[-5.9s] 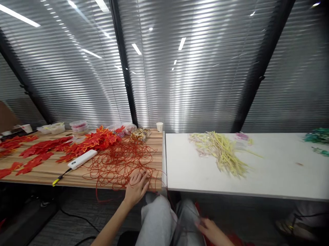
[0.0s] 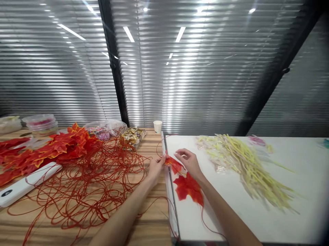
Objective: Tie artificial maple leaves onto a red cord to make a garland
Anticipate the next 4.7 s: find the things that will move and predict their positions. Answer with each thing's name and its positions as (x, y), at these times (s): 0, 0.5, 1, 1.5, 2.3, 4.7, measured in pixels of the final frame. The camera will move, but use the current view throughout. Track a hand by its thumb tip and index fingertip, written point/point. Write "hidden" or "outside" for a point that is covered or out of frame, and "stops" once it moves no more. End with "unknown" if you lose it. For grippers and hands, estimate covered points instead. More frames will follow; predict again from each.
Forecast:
red-orange artificial maple leaf: (174, 164) (171, 163) (165, 165) (164, 158) (170, 148) (161, 152)
red cord garland with maple leaves tied on: (189, 187) (191, 188) (184, 186) (182, 183) (191, 173) (193, 170)
left hand: (167, 155)/(171, 158) (165, 153)/(172, 158) (167, 158)/(161, 158) (164, 155)/(158, 147) (168, 156)/(164, 151) (175, 163)/(172, 163)
right hand: (176, 154)/(176, 154) (170, 164)/(165, 161) (180, 152)/(180, 152) (175, 159)/(175, 160) (182, 151)/(183, 152) (188, 146)/(186, 146)

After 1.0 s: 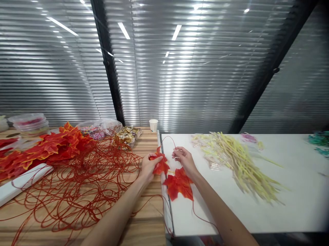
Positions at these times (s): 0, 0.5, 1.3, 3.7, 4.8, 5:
red-orange artificial maple leaf: (160, 163) (159, 157) (165, 147) (156, 151) (157, 146) (160, 147)
red cord garland with maple leaves tied on: (179, 184) (177, 181) (186, 171) (188, 167) (182, 169) (182, 171)
left hand: (163, 157)/(156, 157) (159, 154)/(153, 146) (163, 155)/(160, 150) (170, 161)/(168, 161) (167, 158)/(165, 159) (168, 159)/(167, 160)
right hand: (175, 151)/(175, 151) (170, 158)/(170, 158) (177, 150)/(178, 150) (183, 144)/(181, 144) (192, 142)/(194, 142) (190, 143)/(192, 143)

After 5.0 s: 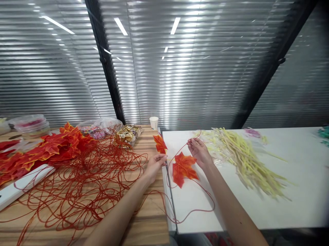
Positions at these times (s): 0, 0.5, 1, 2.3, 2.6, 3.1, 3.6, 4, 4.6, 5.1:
red-orange artificial maple leaf: (160, 144) (156, 144) (153, 143) (157, 143) stops
red cord garland with maple leaves tied on: (184, 168) (182, 164) (176, 159) (173, 171) (173, 171) (174, 171) (174, 171) (174, 171) (175, 170) (175, 168)
right hand: (192, 140)/(193, 140) (192, 140)/(193, 140) (191, 140)/(193, 140) (181, 146)/(182, 146) (180, 147)/(180, 147) (177, 149)/(177, 149) (175, 150)/(175, 150) (175, 151)/(175, 151) stops

